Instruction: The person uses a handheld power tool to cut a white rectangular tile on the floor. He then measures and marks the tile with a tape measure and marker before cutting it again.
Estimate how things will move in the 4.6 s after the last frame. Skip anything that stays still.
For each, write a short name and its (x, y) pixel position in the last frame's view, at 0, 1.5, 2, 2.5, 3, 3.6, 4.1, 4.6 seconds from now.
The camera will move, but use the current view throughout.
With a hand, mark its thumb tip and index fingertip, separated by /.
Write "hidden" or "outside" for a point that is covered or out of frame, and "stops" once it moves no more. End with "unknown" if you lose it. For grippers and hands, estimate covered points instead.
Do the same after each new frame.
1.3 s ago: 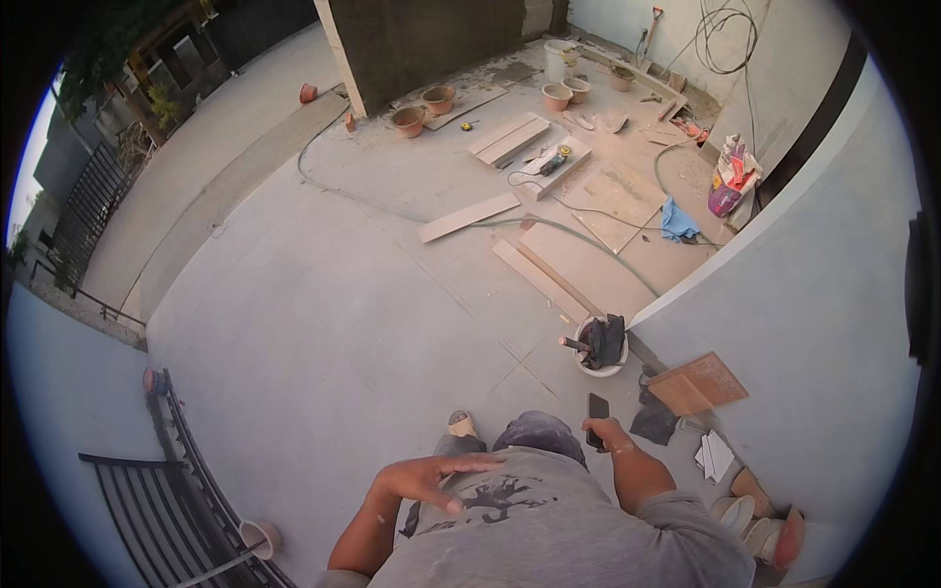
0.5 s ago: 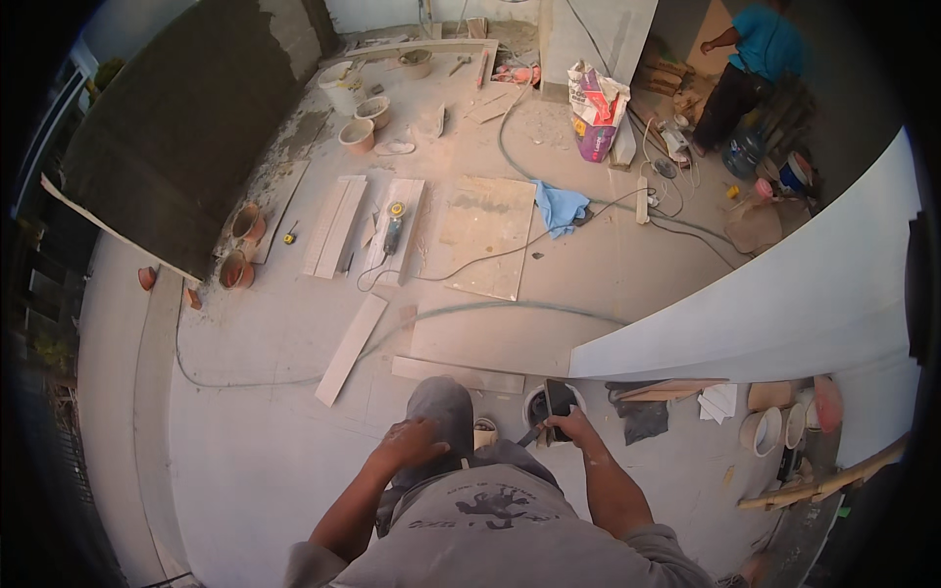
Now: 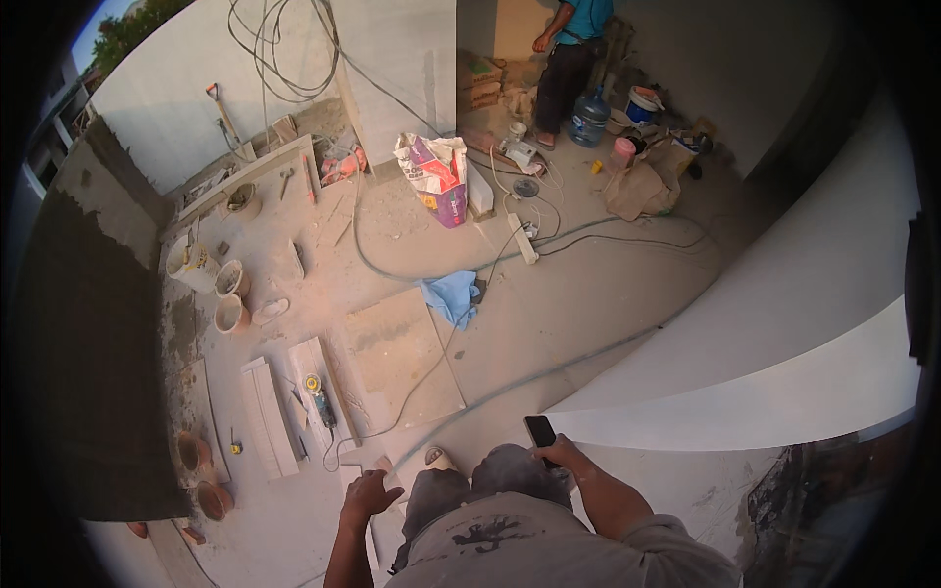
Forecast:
black smartphone: (541, 435) (570, 171) (540, 172) (543, 182) (535, 180) (534, 175) (527, 162) (518, 160)
white charging cable: hidden (554, 186) (554, 186) (559, 197) (555, 188) (547, 159) (543, 157) (551, 173)
left hand: (401, 492)/(382, 475) (584, 165)/(581, 180) (551, 165)/(540, 180) (539, 177)/(546, 185) (524, 179)/(534, 178) (525, 174)/(532, 175) (528, 157)/(532, 162) (554, 180)/(549, 198)
right hand: (534, 458)/(551, 448) (578, 183)/(577, 172) (583, 176)/(584, 178) (551, 177)/(552, 178) (547, 175)/(549, 177) (550, 165)/(548, 165) (545, 167)/(542, 165) (531, 165)/(523, 153)

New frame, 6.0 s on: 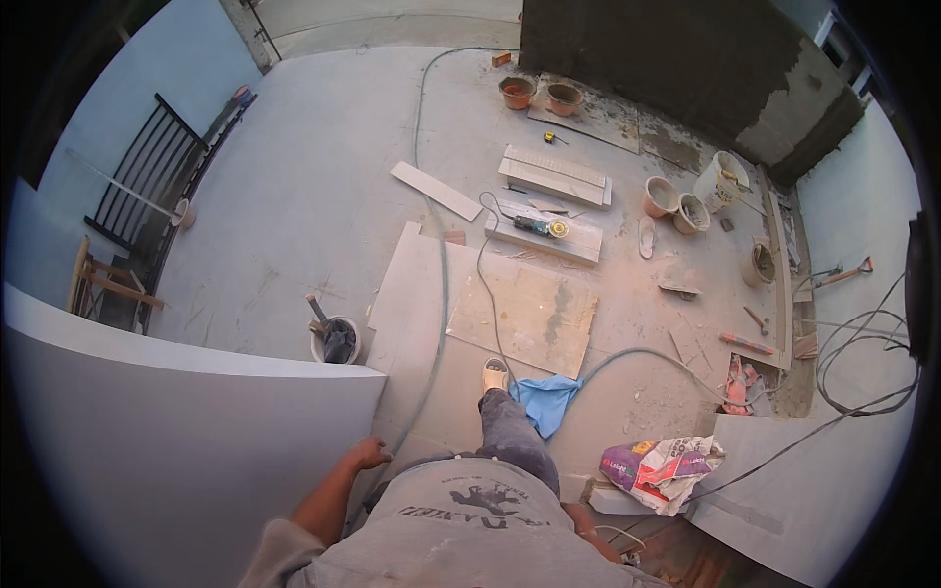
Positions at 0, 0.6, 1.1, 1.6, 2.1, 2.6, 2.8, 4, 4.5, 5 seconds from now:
narrow tile strip with grid pattern: (559, 165) (559, 165) (559, 165) (559, 165) (559, 165) (559, 165) (551, 169) (540, 152) stops
large white rectangular tile: (553, 181) (553, 181) (553, 181) (553, 181) (553, 181) (553, 181) (549, 182) (552, 184) (553, 170) (544, 140)
left hand: (391, 460)/(381, 445) (362, 362)/(365, 357) (339, 166)/(330, 165) (431, 106)/(429, 107) (486, 112)/(490, 116) (530, 173)/(544, 160) (534, 179)/(546, 164) (527, 157)/(530, 146) (532, 156)/(534, 147) (543, 137)/(551, 133)
right hand: (564, 496)/(563, 500) (552, 208)/(550, 211) (493, 234)/(494, 238) (478, 122)/(478, 128) (468, 152)/(464, 157) (518, 191)/(518, 202) (540, 199)/(535, 208) (552, 202)/(547, 214) (559, 174)/(557, 192) (540, 146)/(541, 153)

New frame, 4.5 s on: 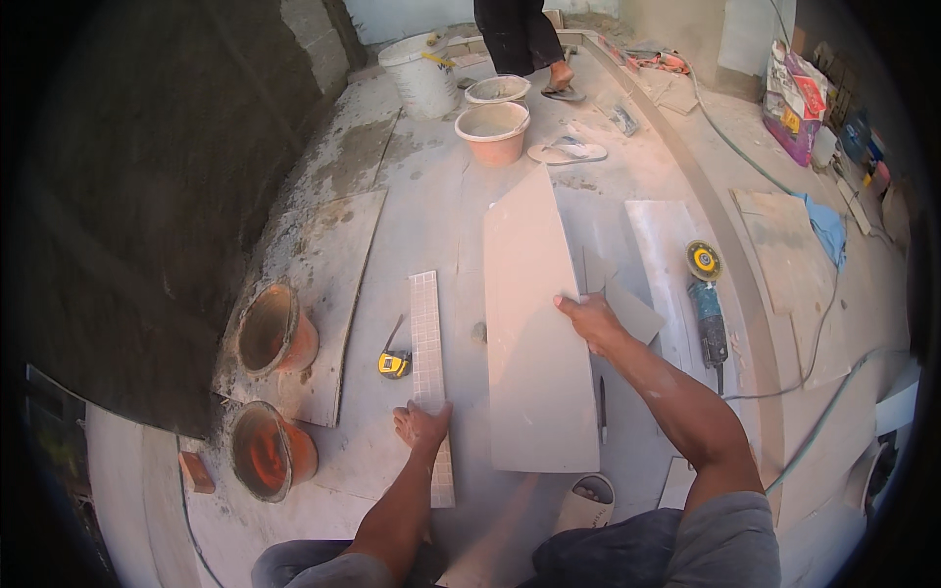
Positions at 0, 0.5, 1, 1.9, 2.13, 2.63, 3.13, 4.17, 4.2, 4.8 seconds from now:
large white rectangular tile: (538, 323) (537, 330) (560, 327) (557, 317) (556, 316) (558, 318) (555, 309) stops
teal angle grinder with yellow disc: (706, 306) (706, 306) (706, 306) (706, 306) (706, 306) (706, 306) (705, 301) (653, 281) (642, 282) (592, 286)
left hand: (447, 403)/(412, 404) (507, 343)/(472, 319) (498, 311)/(493, 346) (513, 306)/(497, 324) (509, 318)/(488, 316) (516, 366)/(496, 322) (523, 365)/(505, 323) (584, 374)/(578, 322) (595, 382)/(594, 325) (576, 373)/(585, 343)
right hand: (556, 300)/(577, 308) (577, 338)/(594, 330) (637, 336)/(646, 322) (627, 395)/(635, 397) (632, 385)/(637, 391) (615, 380)/(615, 389) (692, 339)/(718, 319) (646, 313)/(646, 304) (632, 318)/(635, 308) (575, 321)/(583, 316)

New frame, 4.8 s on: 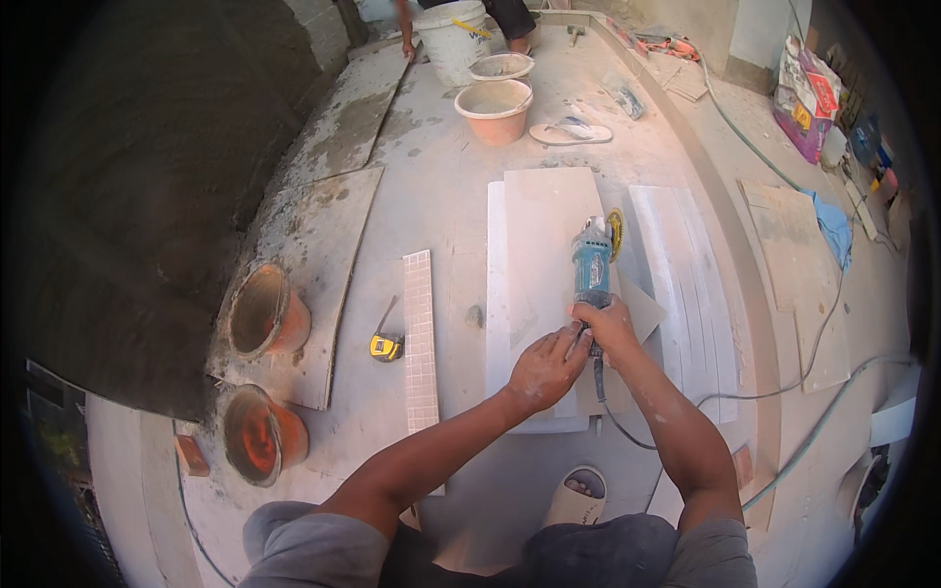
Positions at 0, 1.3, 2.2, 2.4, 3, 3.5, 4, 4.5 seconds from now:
teal angle grinder with yellow disc: (593, 273) (554, 237) (534, 182) stops
left hand: (572, 362)/(583, 332) (513, 391)/(514, 314) (514, 397)/(515, 326) (516, 399)/(515, 324) unknown
right hand: (573, 309)/(582, 304) (540, 266)/(564, 257) (517, 203)/(535, 204) (517, 203)/(536, 205) (520, 203)/(531, 208) stops

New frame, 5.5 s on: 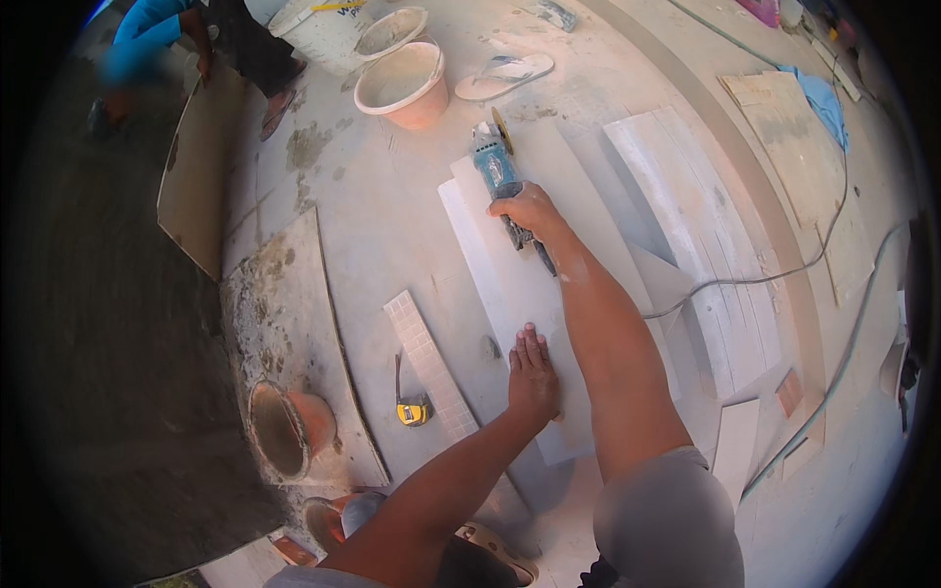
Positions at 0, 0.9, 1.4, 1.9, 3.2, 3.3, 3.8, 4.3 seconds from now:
teal angle grinder with yellow disc: (498, 175) (501, 186) (507, 196) (511, 204) (525, 225) (524, 226) (526, 230) (528, 236)
right hand: (491, 210)/(505, 203) (495, 221)/(511, 212) (502, 233)/(516, 221) (505, 244)/(519, 231) (519, 267)/(530, 254) (520, 269)/(529, 259) (520, 277)/(537, 258) (524, 284)/(541, 265)

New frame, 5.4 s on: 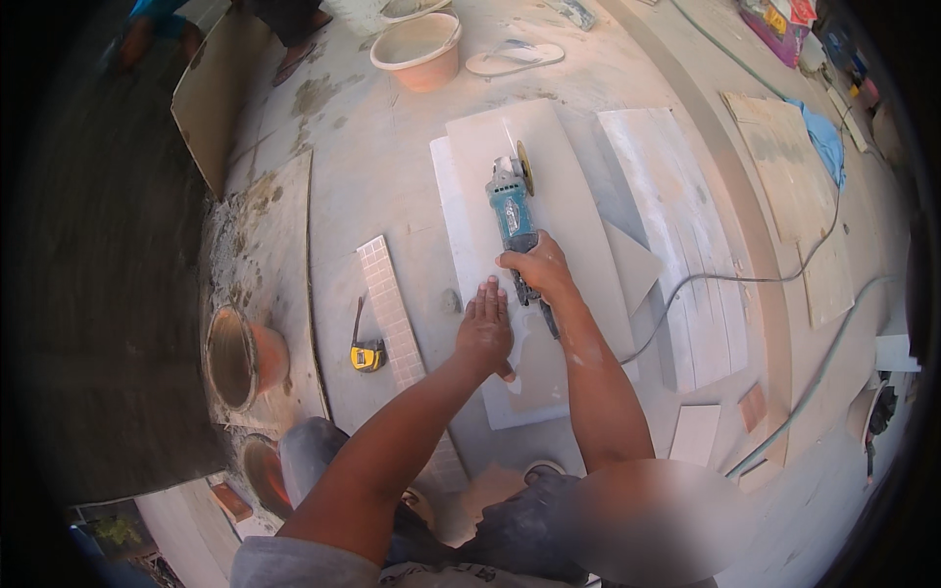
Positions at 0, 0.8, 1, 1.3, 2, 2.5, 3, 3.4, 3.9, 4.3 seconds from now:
teal angle grinder with yellow disc: (513, 219) (512, 226) (511, 227) (508, 228) (514, 240) (521, 256) (525, 263) (533, 266) (541, 269) (541, 276)
right hand: (501, 259)/(521, 246) (505, 279)/(525, 259) (504, 282)/(525, 263) (503, 283)/(525, 261) (506, 297)/(528, 275) (512, 304)/(538, 279) (517, 311)/(540, 287) (523, 317)/(543, 290) (529, 320)/(548, 295) (531, 329)/(550, 304)

